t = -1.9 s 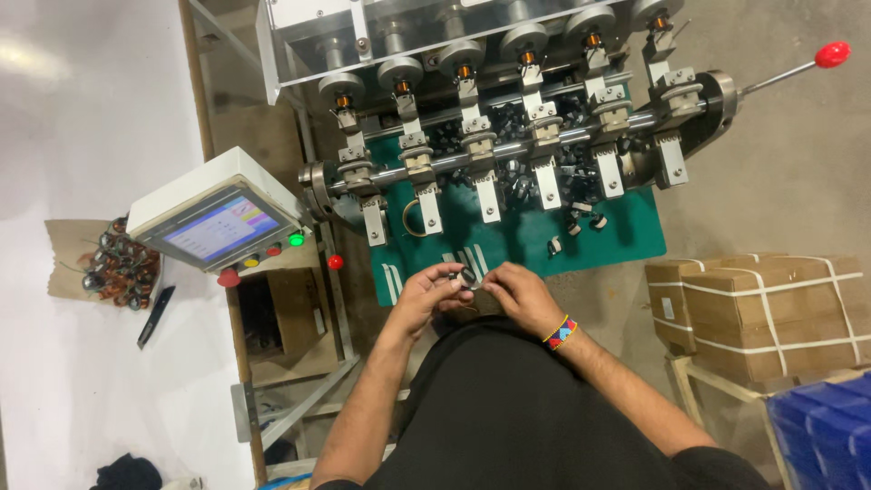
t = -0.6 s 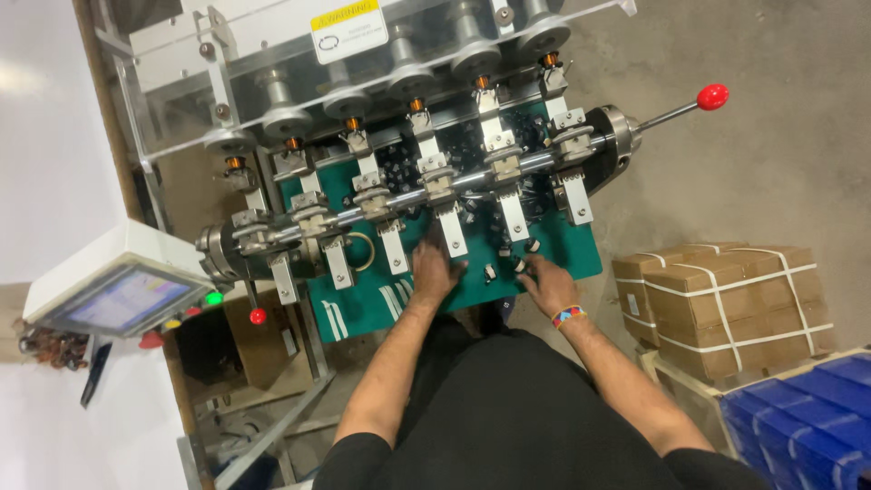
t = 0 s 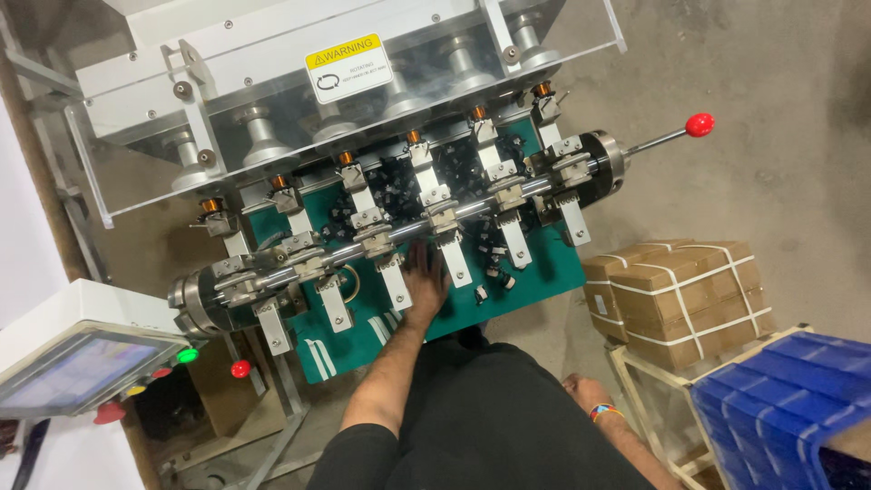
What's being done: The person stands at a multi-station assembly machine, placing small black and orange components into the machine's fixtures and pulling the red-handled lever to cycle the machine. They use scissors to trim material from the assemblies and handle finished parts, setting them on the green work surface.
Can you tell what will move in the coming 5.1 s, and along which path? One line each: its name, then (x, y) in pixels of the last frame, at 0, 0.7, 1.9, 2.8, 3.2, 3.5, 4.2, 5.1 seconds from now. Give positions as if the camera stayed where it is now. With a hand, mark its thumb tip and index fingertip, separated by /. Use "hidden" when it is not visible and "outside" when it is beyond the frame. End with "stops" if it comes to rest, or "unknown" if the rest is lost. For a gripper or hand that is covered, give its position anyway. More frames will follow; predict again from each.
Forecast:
handful of black bobbins: hidden hidden (407, 354) (499, 318) (479, 327) (468, 322) (492, 309) (458, 338)
left hand: (450, 266)/(440, 237) (436, 260)/(434, 244) (397, 330)/(408, 318) (501, 288)/(510, 295) (482, 308)/(481, 296) (482, 320)/(473, 297) (503, 321)/(503, 294) (469, 314)/(447, 289)
right hand: (557, 376)/(555, 374) (557, 370)/(553, 365) (425, 267)/(426, 256) (517, 313)/(518, 290) (552, 257)/(545, 246) (552, 242)/(546, 238) (506, 297)/(493, 299) (484, 316)/(466, 302)

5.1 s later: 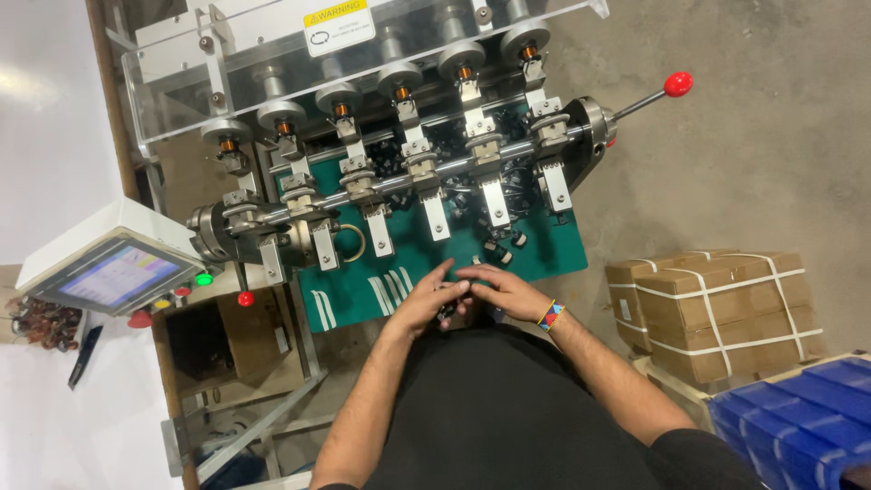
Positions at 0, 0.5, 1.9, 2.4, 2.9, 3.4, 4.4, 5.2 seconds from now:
handful of black bobbins: (450, 305) (425, 318) (374, 303) (345, 330) (335, 316) hidden hidden hidden
left hand: (461, 282)/(448, 261) (427, 288)/(430, 293) (385, 305)/(378, 287) (349, 298)/(356, 294) (350, 319)/(343, 302) (337, 321)/(334, 310) (330, 381)/(325, 391) (381, 377)/(379, 381)
right hand: (475, 285)/(461, 271) (457, 258)/(455, 250) (410, 276)/(410, 271) (379, 284)/(377, 280) (376, 283)/(372, 286) (332, 294)/(335, 288) (481, 249)/(506, 218) (473, 265)/(477, 238)

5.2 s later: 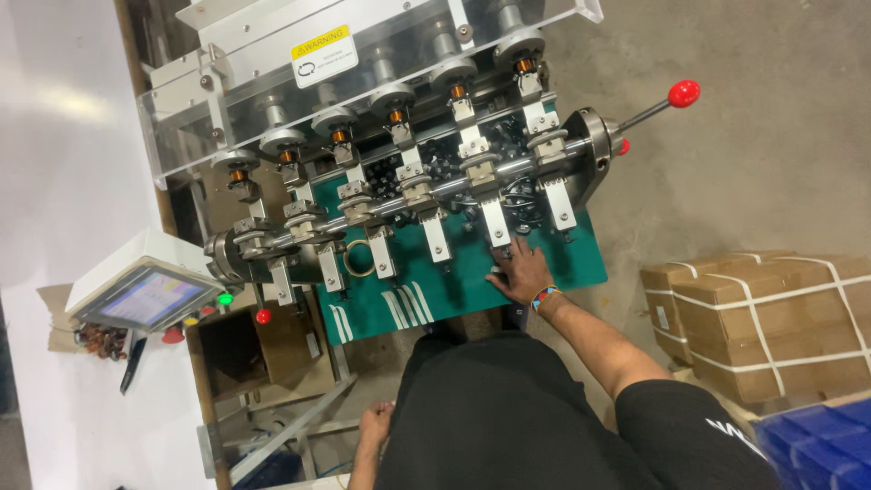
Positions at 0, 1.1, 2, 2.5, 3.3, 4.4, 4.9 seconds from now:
roll of masking tape: (359, 257) (359, 257) hidden hidden (356, 258) (479, 321) (494, 335)
handful of white-taped coils: (509, 261) (508, 268) outside outside hidden hidden hidden
left hand: (398, 388)/(398, 390) (406, 402)/(399, 407) (374, 472)/(369, 456) (364, 455)/(371, 438) (414, 394)/(411, 385) (474, 326)/(467, 314) (478, 277)/(470, 274)
right hand: (488, 276)/(492, 248) (487, 247)/(482, 248) outside (314, 475)/(286, 469) (365, 277)/(365, 269) (479, 337)/(479, 324) (492, 318)/(483, 332)

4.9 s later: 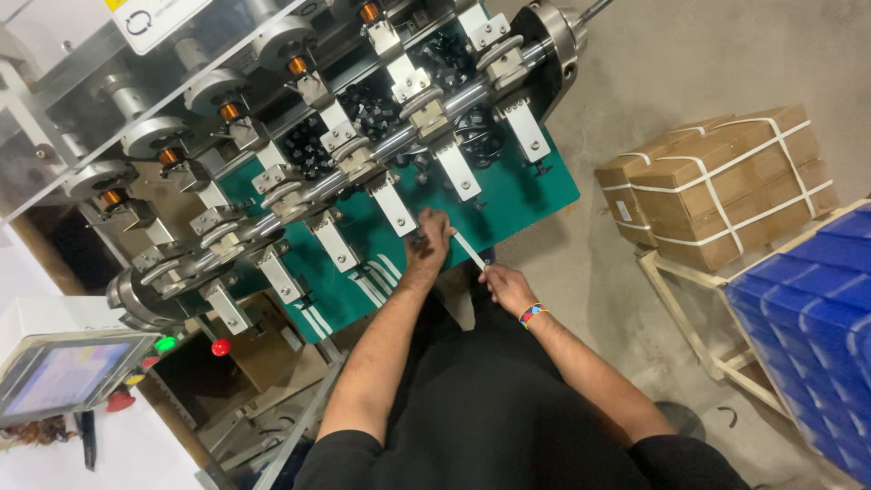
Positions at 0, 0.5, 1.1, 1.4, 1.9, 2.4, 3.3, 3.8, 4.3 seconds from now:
roll of masking tape: (489, 279) (481, 284) (475, 274) (465, 285) (470, 282) (459, 299) (446, 288) (442, 285) (445, 305)
strip of white tape: (468, 250) (453, 238) stops
strip of white tape: hidden hidden hidden hidden hidden hidden (434, 281) (417, 258) (417, 257)
left hand: (455, 222)/(445, 220) (456, 258)/(438, 239) (445, 227)/(438, 221) (448, 269)/(429, 245) (439, 230)/(430, 225) (450, 287)/(437, 279) (432, 261)/(428, 265) (415, 246)/(398, 227) (422, 256)/(409, 256)
right hand: (481, 261)/(474, 279) (460, 289)/(462, 274) (459, 258)/(455, 274) (444, 287)/(448, 281) (449, 260)/(446, 274) (442, 301)/(441, 298) (437, 291)/(442, 298) (423, 273)/(434, 291) (433, 288)/(430, 305)

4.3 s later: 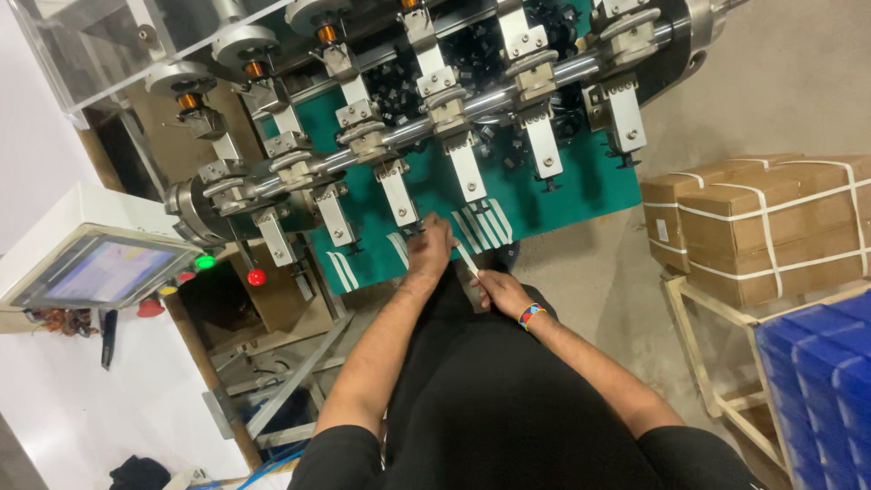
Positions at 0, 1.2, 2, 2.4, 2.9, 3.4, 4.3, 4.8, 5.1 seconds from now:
roll of masking tape: (479, 283) (465, 273) (375, 181) stops
steel shaft with six fixtures: (407, 133) (407, 133) (407, 133) (424, 115) (425, 118) (425, 120) (403, 126) stops
long lever with red knob: outside outside outside outside (743, 17) (729, 48) hidden hidden hidden
short lever with red ball: (256, 278) (256, 278) (253, 268) (253, 252) (248, 243) (252, 252) (253, 271) stops
strip of white tape: (465, 257) (452, 234) stops
left hand: (463, 230)/(450, 228) (435, 259)/(431, 255) (228, 229)/(266, 227) (235, 214)/(268, 212) (241, 228)/(269, 224) (218, 229)/(251, 213) (208, 257)/(261, 226) (462, 196)/(448, 159) (448, 126)/(426, 88)
right hand: (469, 264)/(461, 280) (442, 285)/(447, 276) outside outside unknown

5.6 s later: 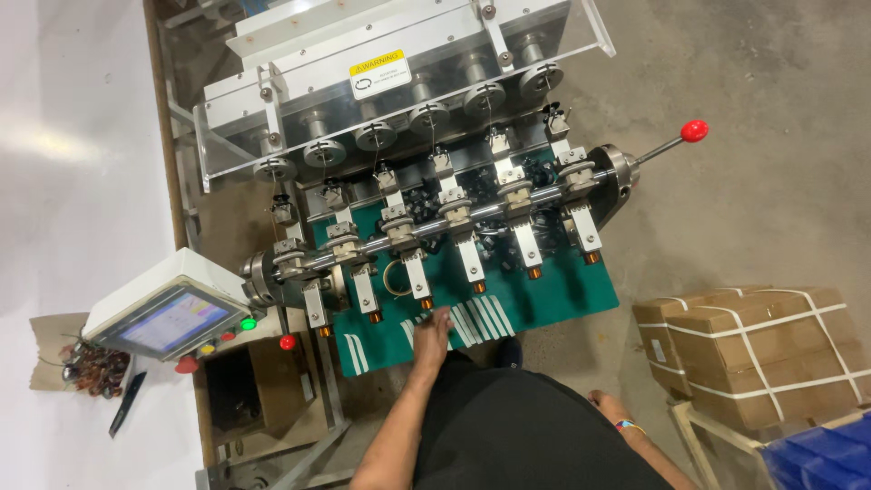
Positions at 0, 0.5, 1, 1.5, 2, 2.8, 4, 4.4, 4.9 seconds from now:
black-handled scissors: hidden hidden hidden hidden hidden (513, 276) (642, 157) (633, 161) (675, 215)
left hand: (447, 307)/(451, 301) (200, 433)/(182, 428) (409, 383)/(404, 387) (403, 379)/(385, 394) (408, 378)/(408, 389) (431, 362)/(432, 378) (553, 139)/(541, 146) (542, 131)/(535, 136) (582, 151)/(575, 151)
right hand: (567, 388)/(573, 389) (540, 363)/(541, 364) (510, 359)/(516, 351) (526, 302)/(532, 289) (524, 238)/(521, 218) (527, 292)/(529, 270) (645, 167)/(634, 133) (643, 177)/(622, 147) (706, 224)/(663, 199)

